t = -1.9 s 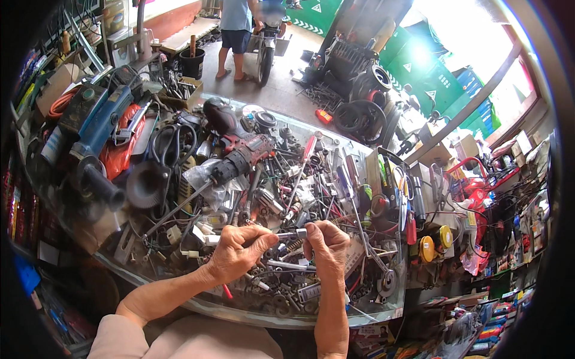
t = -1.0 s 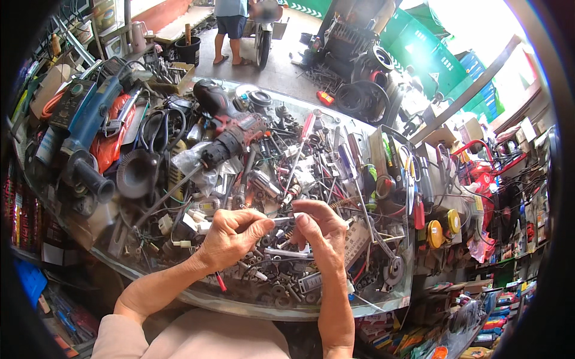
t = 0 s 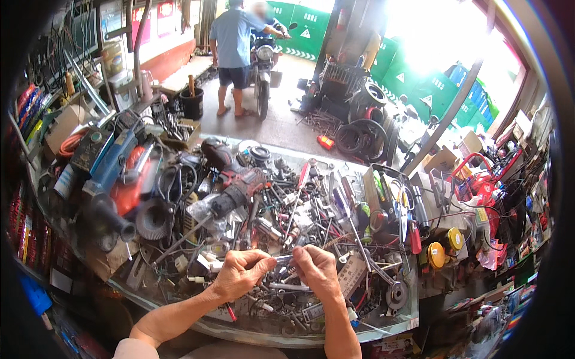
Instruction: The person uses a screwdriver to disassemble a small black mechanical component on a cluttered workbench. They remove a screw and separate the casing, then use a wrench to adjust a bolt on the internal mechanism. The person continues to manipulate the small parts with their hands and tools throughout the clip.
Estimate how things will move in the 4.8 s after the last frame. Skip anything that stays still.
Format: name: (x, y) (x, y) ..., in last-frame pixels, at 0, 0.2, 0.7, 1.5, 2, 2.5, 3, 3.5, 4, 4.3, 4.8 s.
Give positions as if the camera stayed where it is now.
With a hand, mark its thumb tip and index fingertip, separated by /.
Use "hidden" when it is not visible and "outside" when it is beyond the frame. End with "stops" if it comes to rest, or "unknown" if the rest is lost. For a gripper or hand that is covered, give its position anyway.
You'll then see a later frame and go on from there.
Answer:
black round horn with mounting bracket: (260, 153) (260, 153) (260, 153) (260, 153) (260, 153) (261, 148) (263, 142) (269, 244) (287, 261) (276, 251) (258, 253)
bent chrome metal lever: (279, 258) (279, 257) (277, 256) (276, 258) (270, 262) (269, 261) (267, 264) (258, 287) (260, 286) (262, 286) (311, 245)
left hand: (274, 261)/(275, 265) (273, 260)/(274, 265) (272, 257)/(273, 264) (273, 260)/(273, 264) (272, 229)/(267, 221) (267, 165)/(265, 145) (269, 138)/(268, 126) (254, 208)/(300, 231) (278, 227)/(310, 253) (266, 221)/(295, 245) (246, 221)/(281, 248)
right hand: (296, 249)/(291, 259) (295, 255)/(290, 251) (297, 255)/(293, 246) (297, 252)/(291, 255) (301, 249)/(297, 249) (293, 248)/(297, 247) (291, 250)/(296, 251) (294, 252)/(298, 252) (294, 264)/(296, 251) (298, 249)/(302, 248) (342, 235)/(342, 232)

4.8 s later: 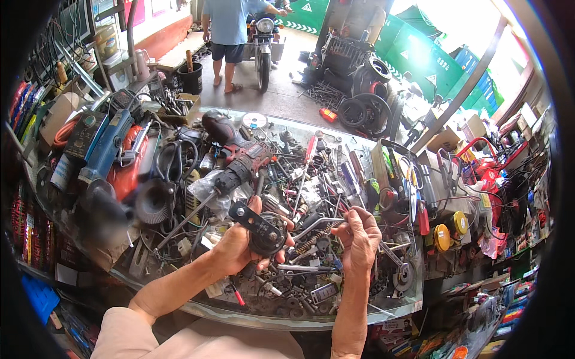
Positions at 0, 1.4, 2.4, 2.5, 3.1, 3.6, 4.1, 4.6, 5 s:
black round horn with mounting bracket: (264, 232) (360, 239) (363, 265) (362, 264) (360, 262) (354, 270) (311, 272) (292, 252) (271, 248)
left hand: (251, 198)/(289, 226) (364, 250)/(351, 220) (364, 264)/(377, 242) (363, 262)/(376, 241) (359, 267)/(367, 246) (360, 261)/(357, 237) (309, 251)/(301, 239) (271, 215)/(291, 214) (260, 209)/(277, 209)
right hand: (352, 212)/(351, 209) (382, 247)/(380, 237) (375, 257)/(373, 249) (374, 257)/(371, 249) (369, 257)/(361, 258) (369, 251)/(363, 255) (316, 290)/(310, 266) (309, 253)/(300, 247) (298, 143)/(311, 145)

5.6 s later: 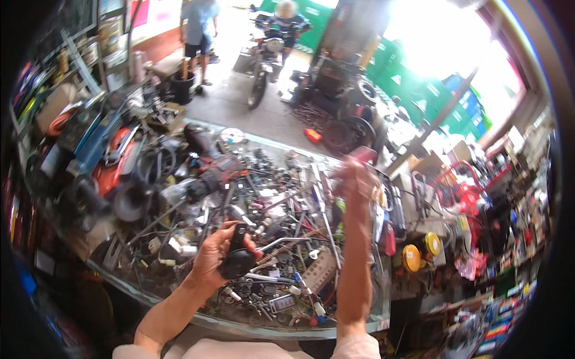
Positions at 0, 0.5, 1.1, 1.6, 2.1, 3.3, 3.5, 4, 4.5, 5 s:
black round horn with mounting bracket: (236, 260) (244, 252) (262, 253) (260, 246) (254, 234) (233, 211) (229, 207) (231, 210) (241, 223) (261, 236)
long red-handled screwdriver: (354, 164) (349, 251) (367, 243) (367, 249) (355, 234) (339, 216) (332, 213) (334, 213) (340, 220) (345, 224)
left hand: (232, 226)/(239, 224) (238, 215)/(249, 224) (259, 208)/(270, 211) (261, 198)/(268, 201) (250, 186)/(259, 186) (228, 163)/(236, 165) (224, 158)/(232, 160) (224, 160)/(233, 160) (235, 169)/(244, 172) (257, 194)/(269, 204)
right hand: (351, 162)/(343, 168) (396, 267)/(419, 236) (419, 266)/(435, 240) (419, 282)/(434, 260) (404, 256)/(414, 240) (403, 244)/(408, 218) (414, 234)/(399, 223) (404, 236)/(406, 220) (428, 245)/(415, 222) (410, 228)/(416, 218)

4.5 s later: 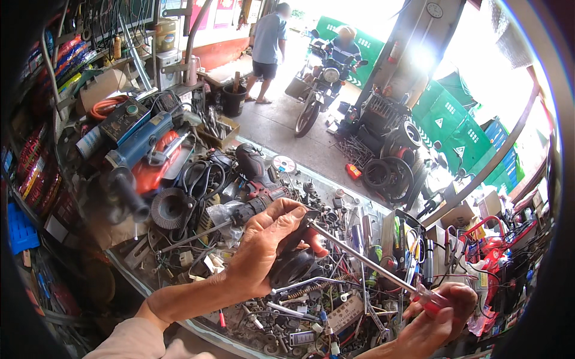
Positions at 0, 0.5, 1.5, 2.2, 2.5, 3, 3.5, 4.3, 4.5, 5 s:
black round horn with mounting bracket: (292, 263) (302, 274) (302, 274) (300, 276) (300, 268) (319, 250) (312, 263) (311, 259) (310, 260) (304, 260)
long red-handled screwdriver: (386, 274) (387, 276) (391, 280) (396, 278) (401, 260) (406, 243) (401, 242) (393, 265) (398, 266) (411, 267)
left hand: (297, 209)/(305, 214) (306, 232)/(316, 245) (305, 225)/(311, 236) (307, 224)/(312, 231) (309, 230)/(314, 224) (330, 245)/(325, 221) (314, 222)/(322, 216) (309, 215)/(313, 215) (305, 216)/(312, 213) (300, 213)/(308, 209)
right hand: (460, 307)/(451, 283) (446, 289)/(451, 278) (444, 303)/(459, 280) (463, 294)/(462, 282) (466, 272)/(449, 277) (447, 249)/(439, 237) (453, 253)/(448, 244) (453, 289)/(453, 281) (458, 286)/(461, 273) (467, 295)/(470, 285)

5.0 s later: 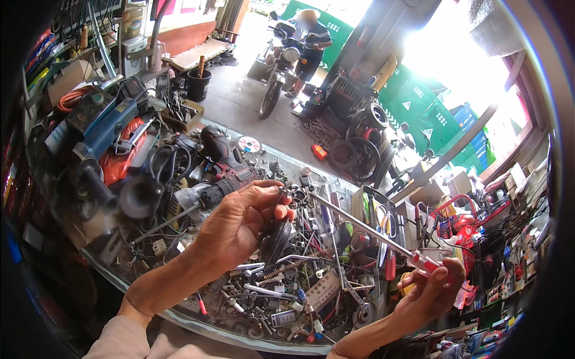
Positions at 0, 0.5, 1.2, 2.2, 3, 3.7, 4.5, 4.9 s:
black round horn with mounting bracket: (276, 237) (260, 264) (260, 276) (257, 279) stops
long red-handled screwdriver: (385, 240) (306, 249) (288, 240) (290, 248) stops
left hand: (268, 189)/(275, 185) (263, 233)/(266, 231) (269, 260)/(274, 252) (270, 263)/(270, 259) stops
right hand: (445, 265)/(447, 257) (307, 268)/(315, 269) (276, 265)/(278, 258) (270, 273)/(277, 268) stops

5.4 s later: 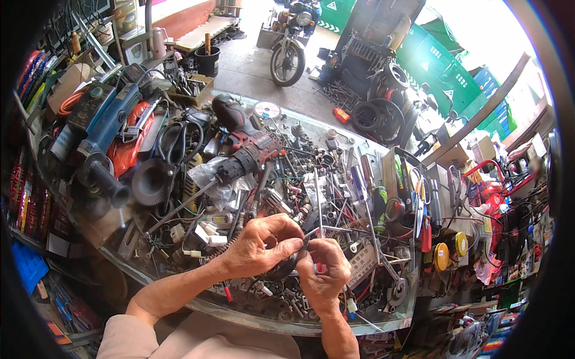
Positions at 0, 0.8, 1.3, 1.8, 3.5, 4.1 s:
black round horn with mounting bracket: (285, 265) (285, 265) (284, 265) (283, 264) (308, 247) (291, 249)
left hand: (300, 242)/(301, 239) (301, 241)/(300, 241) (299, 242)/(301, 239) (292, 223)/(287, 235) (303, 253)/(297, 249) (301, 247)/(295, 244)

